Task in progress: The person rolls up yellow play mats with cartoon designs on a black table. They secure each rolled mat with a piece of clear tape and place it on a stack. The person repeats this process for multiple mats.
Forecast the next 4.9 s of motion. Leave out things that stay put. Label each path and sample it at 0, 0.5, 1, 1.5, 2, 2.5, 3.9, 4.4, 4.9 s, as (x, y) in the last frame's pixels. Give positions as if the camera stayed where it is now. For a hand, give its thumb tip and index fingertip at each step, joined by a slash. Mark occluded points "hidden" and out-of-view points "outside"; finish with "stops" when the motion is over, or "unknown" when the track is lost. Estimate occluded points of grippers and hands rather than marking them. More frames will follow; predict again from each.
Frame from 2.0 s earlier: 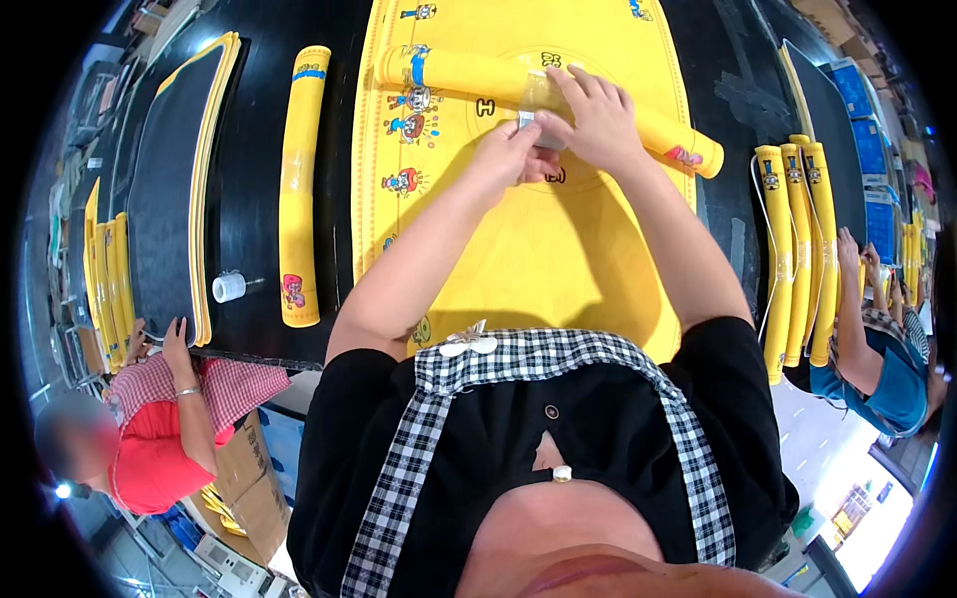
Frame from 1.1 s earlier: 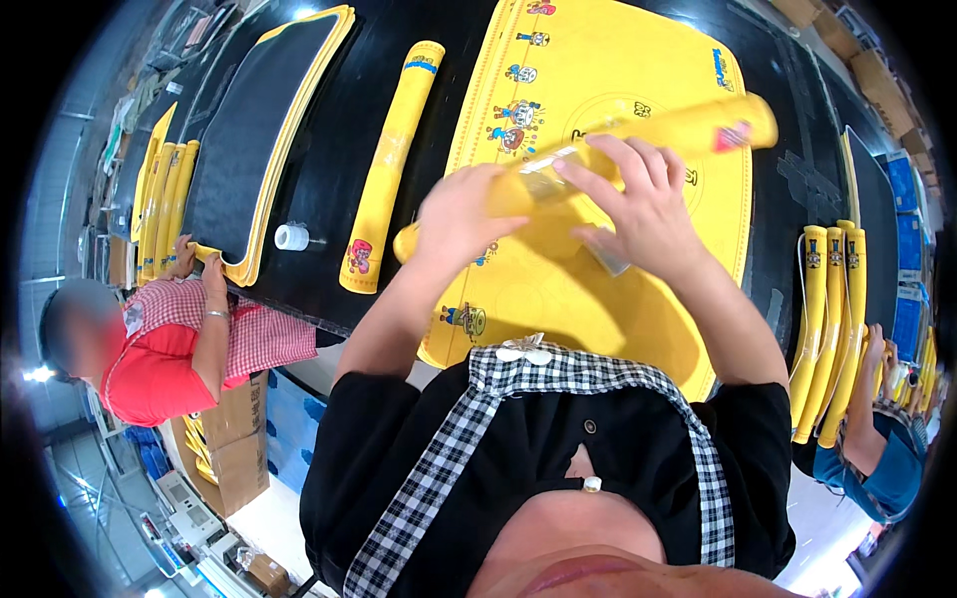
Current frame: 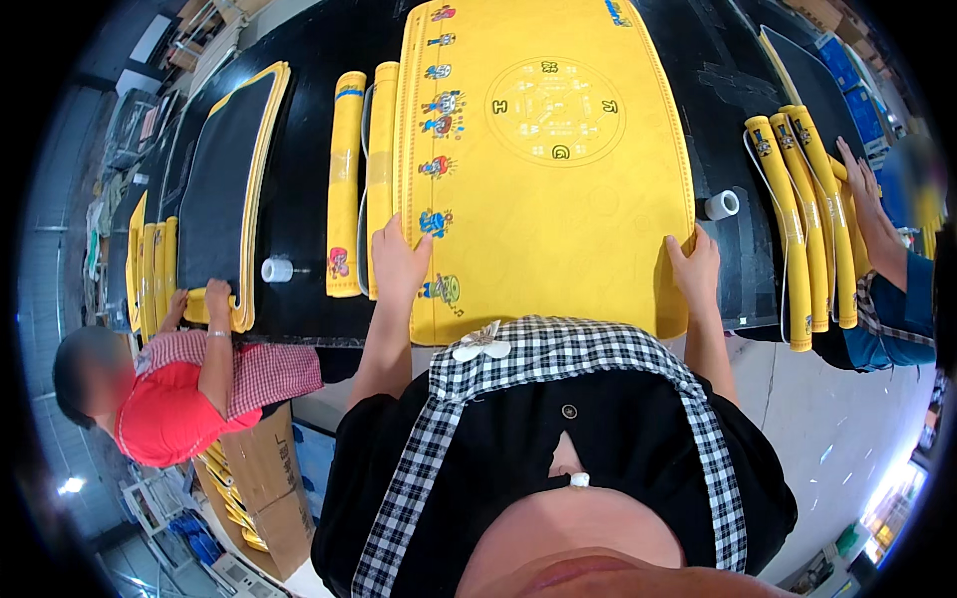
yellow cartoon play mat: (550, 157) (552, 163) (499, 139) (514, 155) (526, 115) (533, 116) (533, 144) stops
left hand: (426, 238)/(397, 217) (425, 215)/(405, 197) (525, 191)/(539, 186) (393, 182)/(411, 186) (401, 67)/(395, 45) (410, 129)/(380, 111) (507, 263)/(514, 238) (512, 236)/(519, 220) (525, 236)/(529, 216)
right hand: (669, 241)/(693, 226) (689, 167)/(681, 150) (381, 244)/(386, 222) (630, 108)/(642, 116) (625, 59)/(634, 27) (643, 121)/(674, 107) (576, 253)/(575, 233) (569, 217)/(563, 210) (563, 227)/(567, 213)

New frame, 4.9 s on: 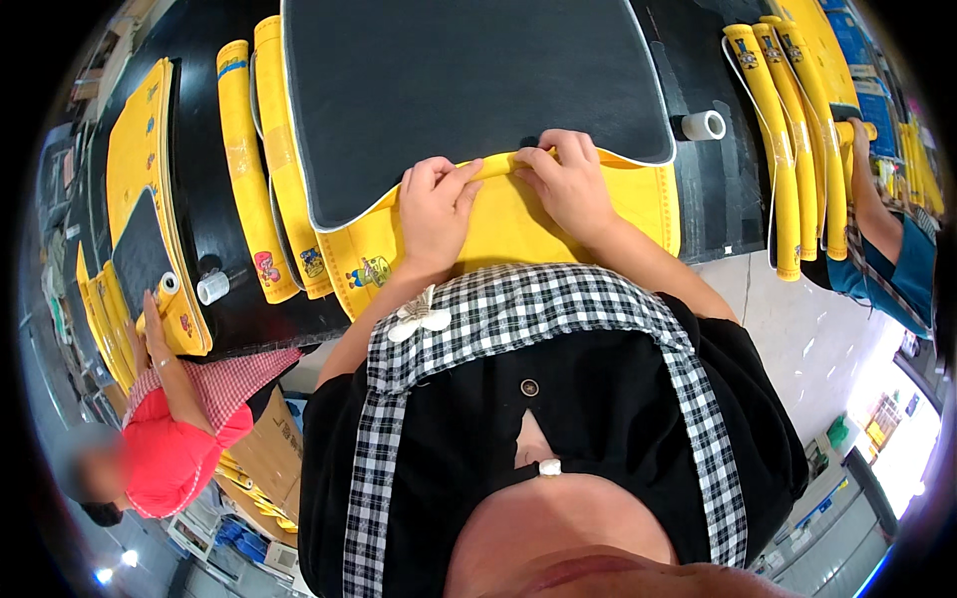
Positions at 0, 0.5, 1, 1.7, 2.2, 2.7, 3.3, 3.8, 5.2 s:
yellow cartoon play mat: (471, 75) (483, 51) (468, 62) (455, 56) (480, 42) (472, 8) outside (469, 113) (485, 123)
left hand: (476, 186)/(477, 163) (425, 152)/(401, 157) (395, 147)/(372, 168) (380, 127)/(358, 136) (367, 128)/(358, 116) (409, 63)/(403, 41) (434, 17)/outside (489, 214)/(473, 186) (462, 188)/(448, 148)
right hand: (522, 170)/(524, 152) (537, 121)/(559, 119) (586, 106)/(611, 114) (568, 84)/(594, 74) (550, 76)/(573, 66) (515, 30)/(536, 23) (479, 3)/outside (558, 198)/(559, 164) (506, 178)/(516, 139)

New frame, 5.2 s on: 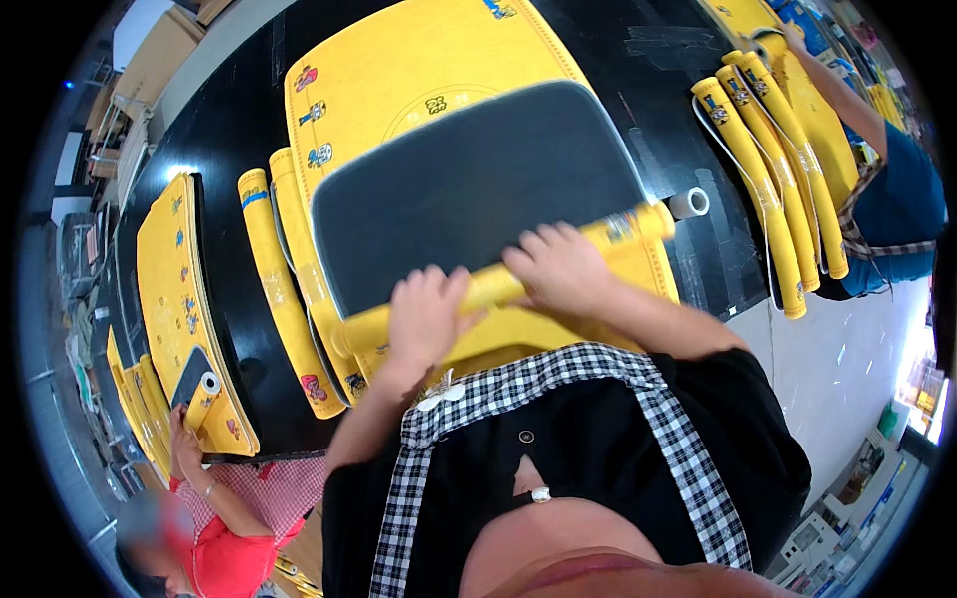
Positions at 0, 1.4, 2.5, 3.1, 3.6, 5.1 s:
yellow cartoon play mat: (486, 247) (492, 298) (475, 210) (525, 283) (517, 285) (503, 286)
roll of clear tape: (688, 203) (688, 203) (688, 203) (687, 205) (521, 223) (454, 197)
left hand: (475, 310)/(457, 275) (385, 368)/(367, 357) (459, 251)/(439, 211) (514, 315)/(485, 272) (494, 272)/(471, 233) (482, 243)/(450, 205)
right hand: (514, 296)/(516, 258) (646, 261)/(674, 235) (506, 232)/(507, 194) (678, 211)/(702, 178) (542, 232)/(536, 193) (471, 189)/(463, 182)

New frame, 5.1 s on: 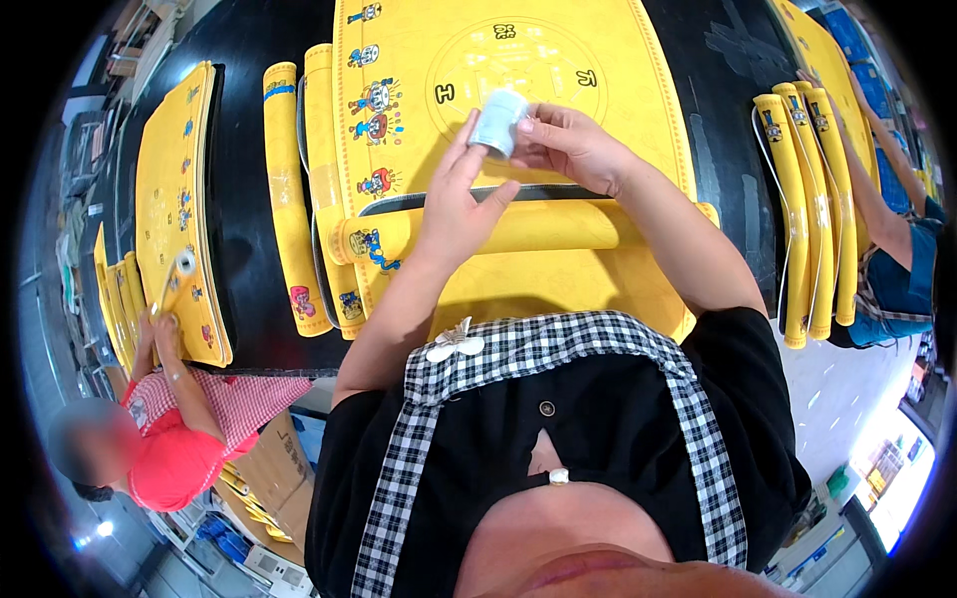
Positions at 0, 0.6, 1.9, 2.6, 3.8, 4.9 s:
yellow cartoon play mat: (526, 224) (525, 227) (510, 184) (502, 69) (523, 99) (544, 54)
roll of clear tape: (499, 123) (507, 173) (506, 225) (490, 50) (505, 137) (595, 202)
left hand: (516, 176)/(491, 131) (503, 187)/(504, 169) (499, 215)/(512, 226) (507, 66)/(491, 66) (518, 155)/(509, 146) (607, 224)/(605, 186)
right hand: (518, 120)/(507, 113) (515, 133)/(523, 137) (554, 201)/(554, 150) (538, 86)/(535, 35) (555, 144)/(559, 95) (542, 83)/(571, 43)

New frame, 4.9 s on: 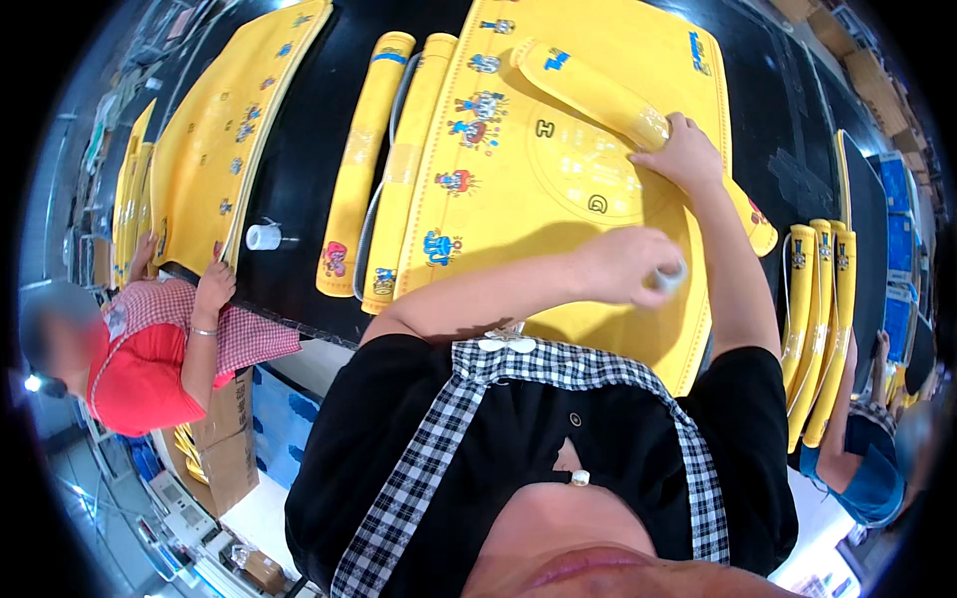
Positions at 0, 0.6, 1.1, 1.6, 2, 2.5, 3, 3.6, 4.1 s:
yellow cartoon play mat: (646, 127) (380, 114) (330, 150) (340, 154) stops
yellow cartoon play mat: (576, 194) (576, 194) (576, 194) (576, 194) (576, 194) (576, 194) (581, 190) (595, 189) (569, 189)
roll of clear tape: (668, 275) (585, 241) (585, 241) (607, 234) (678, 284) (760, 328) (758, 310) stops
left hand: (655, 295)/(664, 262) (398, 171)/(376, 141) (320, 198)/(303, 177) (590, 251)/(614, 221) (622, 271)/(616, 228) (438, 246)/(416, 209) (444, 210)/(407, 187) (430, 196)/(418, 185) (656, 280)/(663, 256)
right hand: (639, 153)/(674, 128) (766, 548)/(733, 560) unknown

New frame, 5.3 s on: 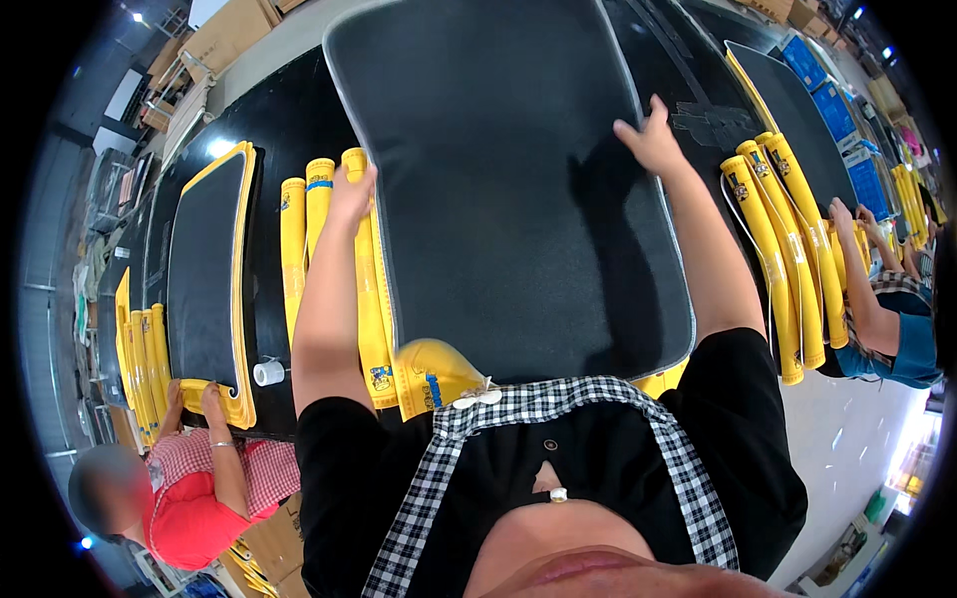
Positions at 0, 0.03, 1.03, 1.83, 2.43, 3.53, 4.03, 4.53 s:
yellow cartoon play mat: (508, 187) (515, 202) (515, 247) (522, 234) (519, 236) (524, 222) (515, 232) (508, 222)
left hand: (376, 171)/(350, 169) (383, 179)/(354, 178) (400, 301)/(370, 281) (513, 356)/(516, 337) (514, 359)/(513, 345) (448, 319)/(431, 332) (450, 325)/(437, 324) (450, 313)/(438, 311)
right hand: (621, 131)/(657, 105) (617, 143)/(653, 121) (647, 235)/(656, 209) (567, 333)/(563, 324) (555, 348)/(556, 337) (618, 278)/(645, 277) (611, 294)/(630, 280) (603, 280)/(618, 259)

